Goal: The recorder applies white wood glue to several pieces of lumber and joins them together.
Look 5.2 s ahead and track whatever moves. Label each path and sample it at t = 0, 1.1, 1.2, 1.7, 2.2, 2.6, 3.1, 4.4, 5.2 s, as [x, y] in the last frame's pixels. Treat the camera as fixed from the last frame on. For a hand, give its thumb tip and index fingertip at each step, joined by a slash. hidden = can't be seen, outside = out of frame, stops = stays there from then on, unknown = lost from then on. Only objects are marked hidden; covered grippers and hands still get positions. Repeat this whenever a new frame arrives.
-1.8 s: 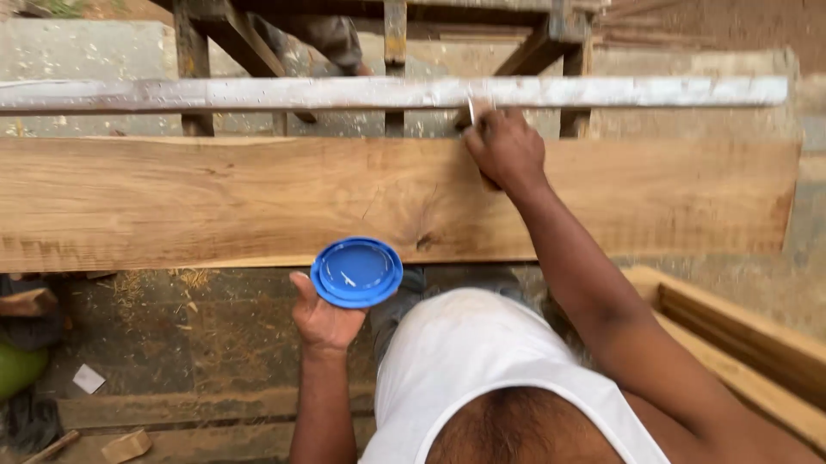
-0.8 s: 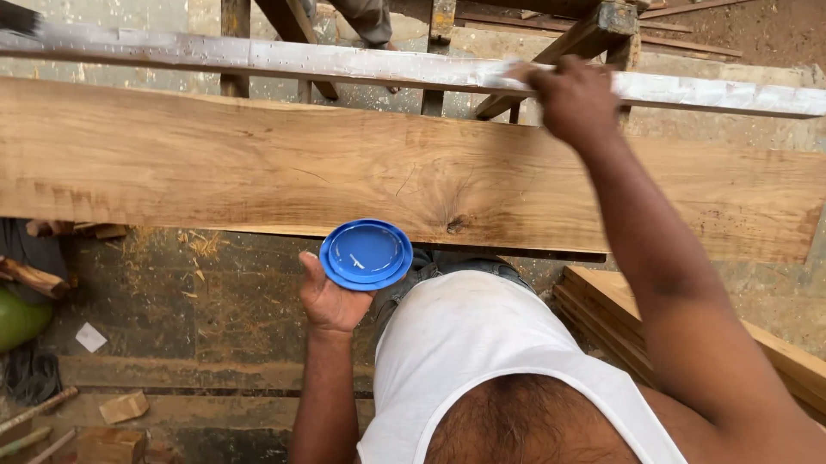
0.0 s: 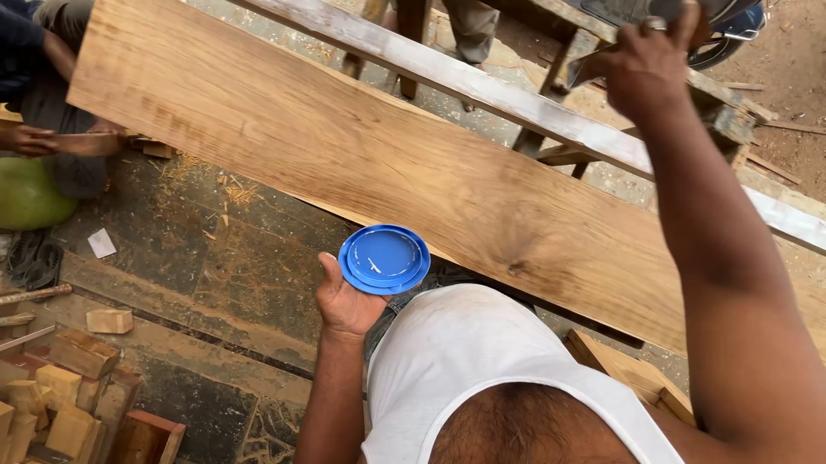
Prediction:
round blue plastic lid: [383, 259] [278, 196] [279, 194] [268, 195] [282, 185] [297, 189] [291, 193] [259, 186] [246, 181]
flat metal glue scraper: [596, 67] [416, 81] [379, 53] [390, 37] [572, 149] [603, 188] [508, 142] [452, 84] [486, 124]
left hand: [320, 254]/[379, 231] [210, 179]/[283, 173] [211, 177]/[284, 171] [198, 181]/[274, 171] [214, 162]/[290, 162] [228, 159]/[295, 162] [224, 165]/[288, 165] [186, 171]/[259, 163] [171, 164]/[248, 157]
right hand: [594, 72]/[568, 73] [402, 95]/[410, 87] [379, 83]/[389, 67] [404, 53]/[408, 46] [578, 161]/[568, 149] [583, 179]/[607, 175] [492, 125]/[508, 135] [455, 106]/[459, 96] [492, 130]/[495, 124]

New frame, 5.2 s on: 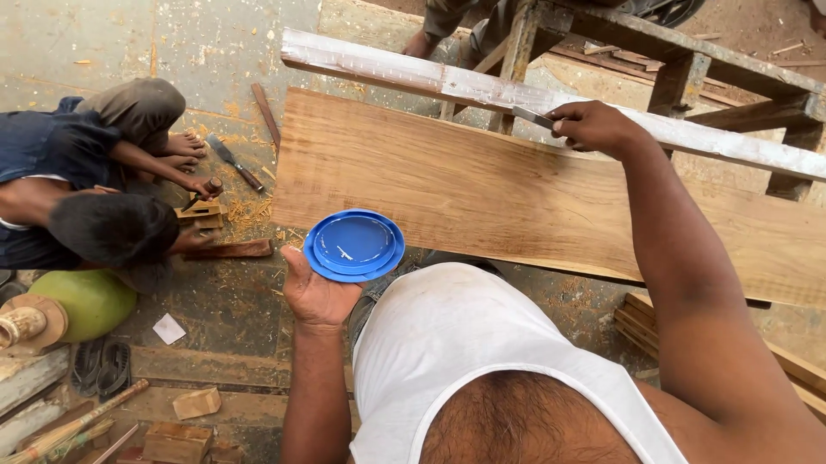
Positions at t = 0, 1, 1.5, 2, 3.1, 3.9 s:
round blue plastic lid: [354, 245] [326, 264] [326, 267] [328, 265] [322, 275] [340, 256]
flat metal glue scraper: [542, 121] [475, 96] [452, 77] [477, 57] [377, 54] [595, 105]
left hand: [281, 250]/[343, 218] [254, 283]/[313, 240] [253, 286]/[314, 241] [256, 285]/[315, 241] [250, 297]/[311, 248] [271, 265]/[325, 229]
right hand: [554, 127]/[548, 119] [494, 114]/[480, 94] [467, 87]/[462, 76] [495, 75]/[484, 58] [394, 57]/[376, 51] [595, 124]/[590, 109]

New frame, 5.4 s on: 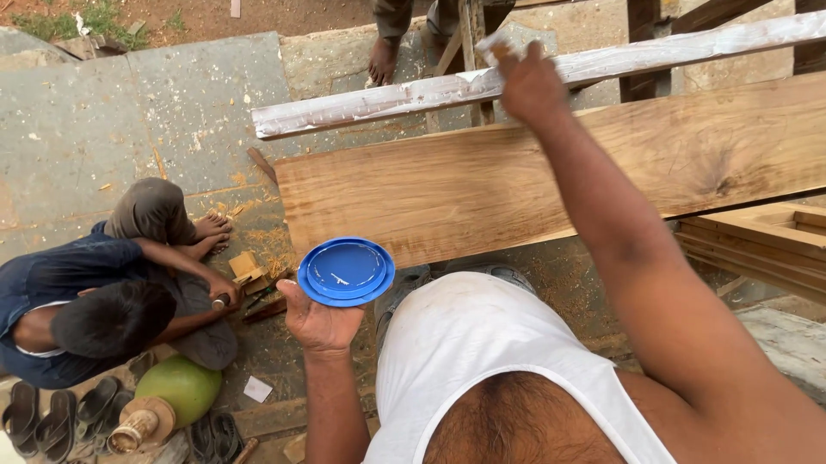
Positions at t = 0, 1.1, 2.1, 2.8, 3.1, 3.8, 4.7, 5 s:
round blue plastic lid: [346, 272] [401, 252] [401, 260] [319, 300] [301, 309] [346, 224] outside outside
flat metal glue scraper: [503, 61] [645, 117] [555, 133] [359, 119] [381, 129] [478, 86] outside outside
left hand: [278, 288]/[324, 258] [340, 251]/[384, 230] [337, 268]/[379, 238] [252, 325]/[299, 283] [232, 337]/[282, 292] [281, 237]/[329, 205] outside outside
right hand: [516, 87]/[508, 65] [626, 132]/[638, 115] [539, 145]/[550, 125] [390, 136]/[362, 116] [405, 123]/[380, 132] [495, 88]/[476, 82] outside outside

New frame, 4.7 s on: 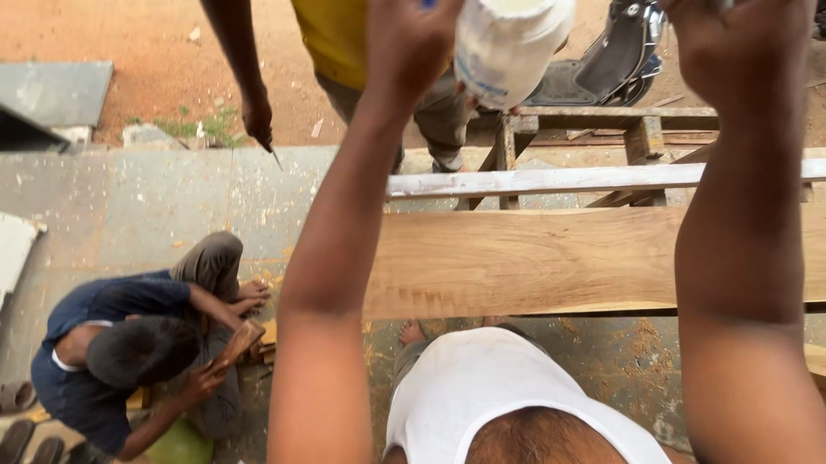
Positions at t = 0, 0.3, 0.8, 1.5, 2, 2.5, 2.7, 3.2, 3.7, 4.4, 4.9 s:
round blue plastic lid: [427, 4] [498, 33] hidden hidden hidden hidden hidden hidden hidden hidden hidden
flat metal glue scraper: [620, 79] [698, 23] hidden hidden hidden hidden hidden hidden hidden hidden hidden
wide wooden plank with a dark knot: [658, 258] [658, 258] [658, 258] [658, 258] [658, 258] [533, 274] [526, 276] [521, 293] [531, 277] [548, 280] [539, 288]
left hand: outside [523, 76]/[517, 14] [456, 134]/[428, 92] [528, 260]/[520, 239] [582, 335]/[579, 317] [516, 362]/[501, 357] [524, 349]/[513, 344] [493, 347]/[499, 342] [478, 331]/[496, 313] [459, 285]/[485, 261] [454, 302]/[479, 279]
right hand: [668, 25]/[680, 27] [672, 44]/[682, 34] unknown

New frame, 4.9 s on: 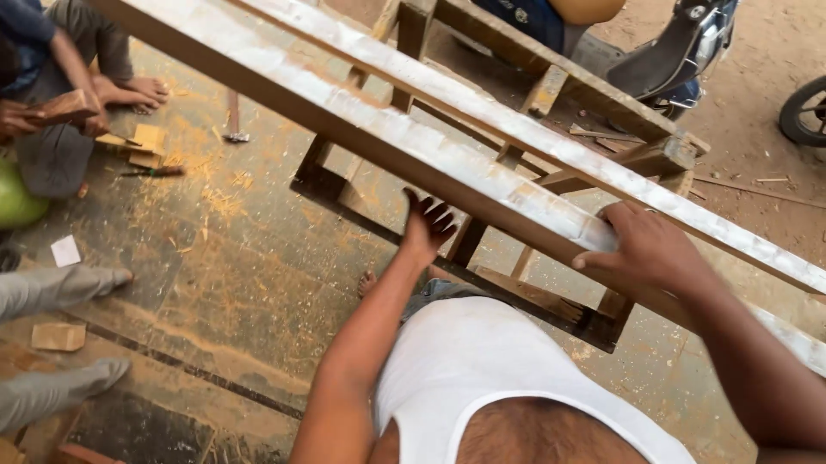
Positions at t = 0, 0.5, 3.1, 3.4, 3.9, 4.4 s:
wide wooden plank with a dark knot: [490, 206] [551, 166] stops
long wooden plank with a glue-coated edge: [529, 135] [485, 123] [592, 86] [604, 124] [603, 151] [585, 148]
left hand: [403, 191]/[433, 195] [333, 261]/[346, 255] [600, 120]/[594, 57] [528, 118]/[542, 67] [512, 121]/[544, 92] [506, 137]/[514, 99]
right hand: [576, 262]/[608, 229] [558, 185]/[573, 154] [692, 152]/[719, 114] [687, 205]/[725, 166] [673, 236]/[722, 181] [676, 217]/[700, 192]

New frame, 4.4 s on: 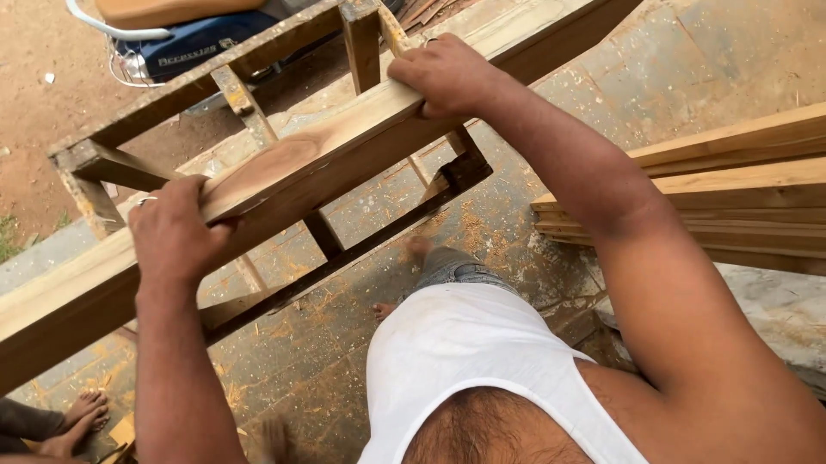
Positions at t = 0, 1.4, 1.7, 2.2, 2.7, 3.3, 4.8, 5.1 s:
long wooden plank with a glue-coated edge: [303, 155] [228, 192] [225, 190] [219, 193] [213, 195] [215, 195] [217, 190] [206, 194]
left hand: [241, 224]/[208, 196] [223, 210]/[145, 198] [222, 215]/[139, 203] [221, 218]/[132, 208] [218, 210]/[135, 203] [230, 208]/[143, 206] [246, 195]/[110, 267] [203, 212]/[65, 277]
right hand: [422, 116]/[412, 82] [312, 194]/[243, 181] [310, 192]/[240, 179] [308, 195]/[235, 185] [300, 196]/[225, 186] [301, 195]/[229, 183] [305, 185]/[235, 175] [316, 177]/[247, 169]

